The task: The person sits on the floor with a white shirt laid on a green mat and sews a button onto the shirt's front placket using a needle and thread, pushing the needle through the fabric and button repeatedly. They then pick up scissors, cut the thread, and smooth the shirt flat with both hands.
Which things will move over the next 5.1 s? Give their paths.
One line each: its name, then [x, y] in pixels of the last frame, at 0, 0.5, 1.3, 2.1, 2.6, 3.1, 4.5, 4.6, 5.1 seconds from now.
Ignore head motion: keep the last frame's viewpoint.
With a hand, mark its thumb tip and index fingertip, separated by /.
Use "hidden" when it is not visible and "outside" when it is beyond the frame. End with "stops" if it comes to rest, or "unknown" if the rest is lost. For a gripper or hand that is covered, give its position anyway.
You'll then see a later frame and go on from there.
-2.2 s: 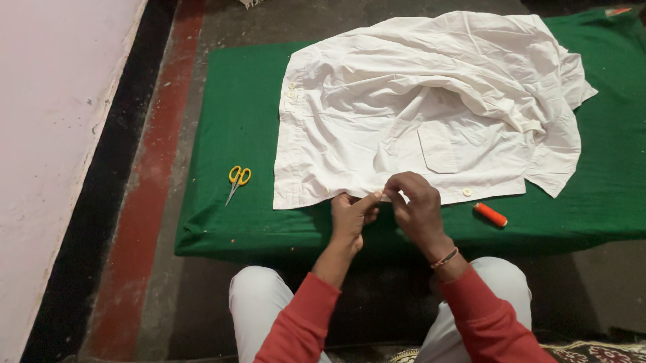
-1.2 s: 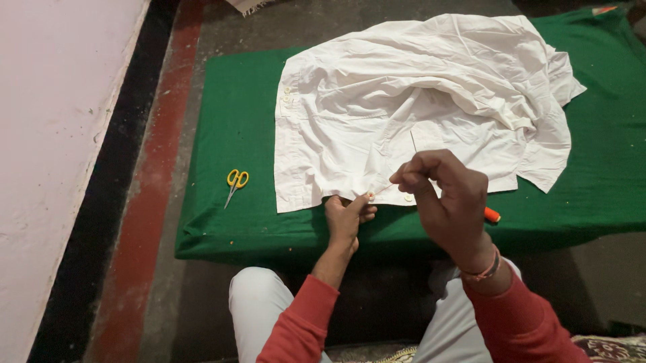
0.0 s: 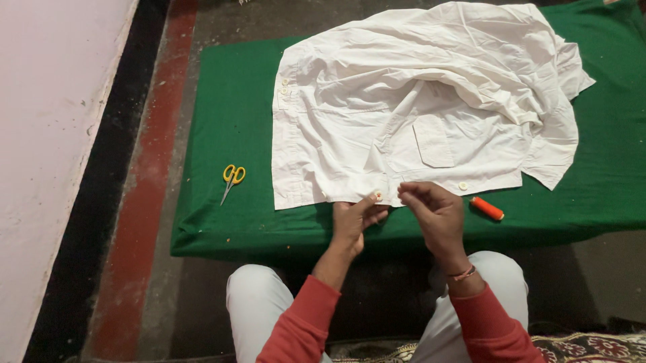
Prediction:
sewing needle with orange thread: [399, 191] [394, 190] [385, 197] [374, 195] [375, 193] [377, 194] [372, 196] [370, 195] [370, 190]
left hand: [376, 195]/[374, 188] [375, 194]/[376, 190] [375, 196]/[379, 194] [370, 197]/[375, 198] [369, 202]/[368, 201] [368, 194]/[368, 178] [368, 189]/[367, 189] [367, 186]/[365, 188] [369, 183]/[369, 189]
right hand: [406, 196]/[404, 186] [399, 195]/[397, 185] [390, 199]/[392, 195] [381, 196]/[377, 187] [383, 196]/[379, 186] [386, 188]/[381, 184] [396, 159]/[400, 139] [400, 165]/[403, 148] [372, 189]/[376, 187]

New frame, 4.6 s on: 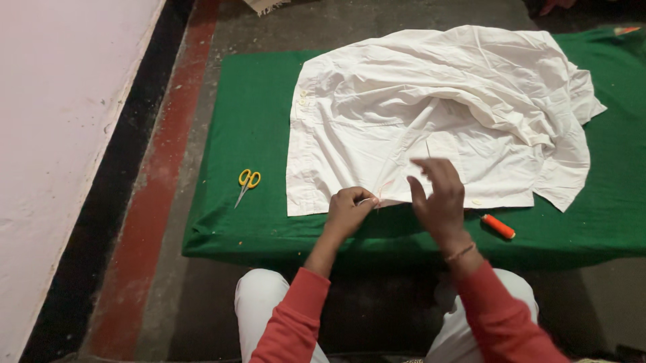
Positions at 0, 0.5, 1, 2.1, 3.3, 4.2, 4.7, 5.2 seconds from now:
sewing needle with orange thread: [378, 207] [379, 203] [388, 183] [419, 194] [388, 202] [399, 200] [387, 201] [385, 202]
right hand: [410, 179]/[414, 162] [381, 201]/[385, 199] [393, 180]/[394, 178] [440, 192]/[450, 178] [394, 206]/[397, 202] [412, 201]/[416, 202] [393, 206]/[398, 206] [390, 205]/[394, 204]

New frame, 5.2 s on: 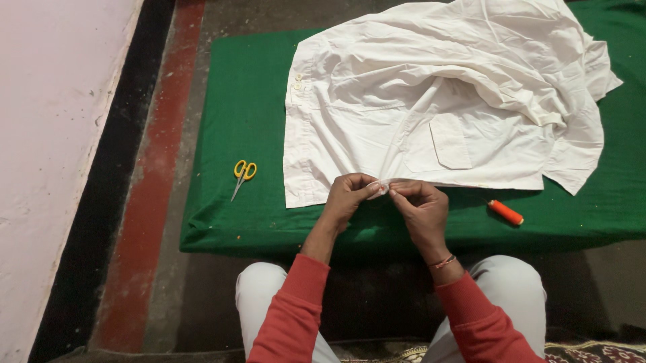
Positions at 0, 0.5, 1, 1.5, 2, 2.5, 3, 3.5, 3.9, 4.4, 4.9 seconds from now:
sewing needle with orange thread: [388, 189] [388, 190] [386, 193] [384, 197] [383, 194] hidden hidden hidden hidden [388, 190] [404, 169]
left hand: [377, 185]/[381, 185] [378, 186]/[381, 185] [380, 190]/[380, 187] [379, 192]/[375, 191] [376, 189]/[378, 187] [371, 206]/[373, 197] [381, 189]/[385, 193] [383, 190]/[379, 188] [381, 190]/[376, 186] [383, 190]/[374, 181] [375, 192]/[366, 187]
right hand: [392, 192]/[397, 191] [391, 191]/[394, 190] [391, 194]/[393, 192] [387, 198]/[392, 196] [388, 198]/[388, 192] [388, 201]/[389, 199] [392, 197]/[392, 195] [393, 201]/[395, 196] [397, 201]/[401, 187] [393, 191]/[396, 188] [415, 165]/[415, 163]

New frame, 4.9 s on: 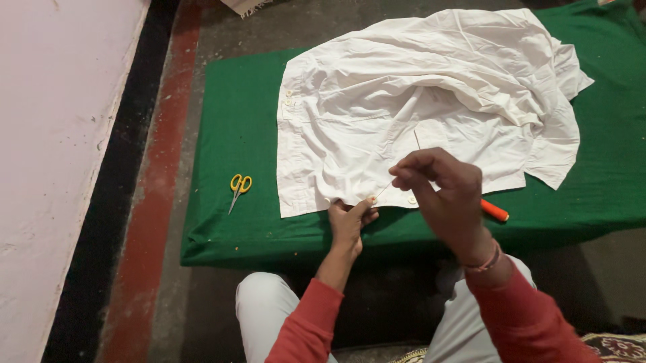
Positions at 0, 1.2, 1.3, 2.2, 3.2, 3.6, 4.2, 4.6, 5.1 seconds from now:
sewing needle with orange thread: [392, 172] [404, 181] [396, 184] [384, 205] [375, 206] [378, 202] [378, 196] stops
left hand: [370, 198]/[362, 194] [374, 201]/[370, 197] [372, 202]/[368, 196] [376, 204]/[371, 200] [372, 206]/[371, 203] [374, 211]/[377, 207] [372, 204]/[382, 198] [370, 188]/[369, 189] [372, 185]/[373, 197]
right hand: [402, 168]/[402, 166] [410, 189]/[405, 179] [399, 195]/[396, 180] [389, 207]/[390, 204] [376, 208]/[380, 205] [384, 200]/[382, 197] [388, 191]/[388, 184] [404, 192]/[409, 185] [378, 192]/[385, 188]

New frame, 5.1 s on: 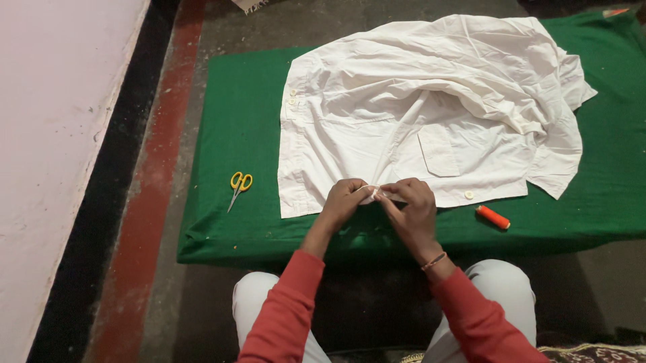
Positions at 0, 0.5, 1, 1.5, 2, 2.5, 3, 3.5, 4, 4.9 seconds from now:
sewing needle with orange thread: [376, 196] [387, 183] [396, 175] [402, 200] [394, 199] [389, 198] [387, 199] [385, 204] stops
left hand: [372, 188]/[373, 199] [377, 191]/[373, 199] [373, 188]/[370, 199] [372, 190]/[375, 195] [374, 193]/[379, 193] [375, 195]/[379, 194] [375, 196]/[379, 197] [373, 197]/[376, 197] [374, 197]/[376, 197] [376, 204]/[375, 199]
right hand: [378, 195]/[385, 191] [390, 182]/[394, 178] [400, 170]/[409, 170] [407, 202]/[409, 192] [402, 204]/[401, 197] [396, 201]/[395, 195] [393, 200]/[394, 196] [390, 207]/[393, 206] [389, 205]/[391, 205] [385, 208]/[386, 204]

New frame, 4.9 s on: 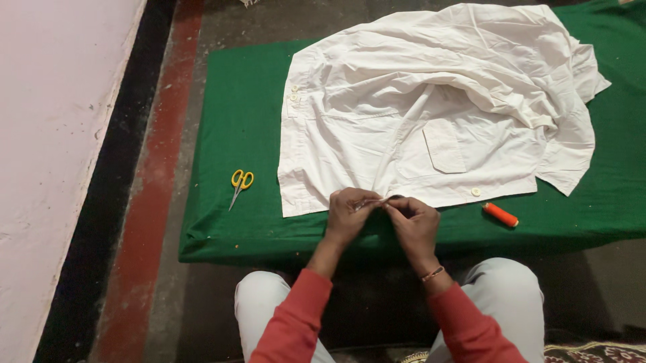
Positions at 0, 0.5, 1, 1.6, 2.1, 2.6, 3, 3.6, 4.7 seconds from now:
sewing needle with orange thread: [385, 203] hidden hidden hidden [384, 200] [392, 182] [383, 198] [395, 166] [398, 197]
left hand: [379, 201]/[378, 195] [370, 210]/[382, 216] [376, 200]/[376, 199] [379, 194]/[378, 192] [378, 198]/[374, 192] [377, 195]/[369, 187] [377, 196]/[372, 189] [375, 198]/[369, 193] [384, 205]/[382, 198]
right hand: [388, 204]/[390, 200] [389, 204]/[391, 204] [387, 206]/[386, 204] [404, 199]/[407, 189] [389, 199]/[388, 195] [398, 183]/[399, 177] [388, 196]/[387, 191] [405, 163]/[410, 161] [404, 200]/[405, 184]

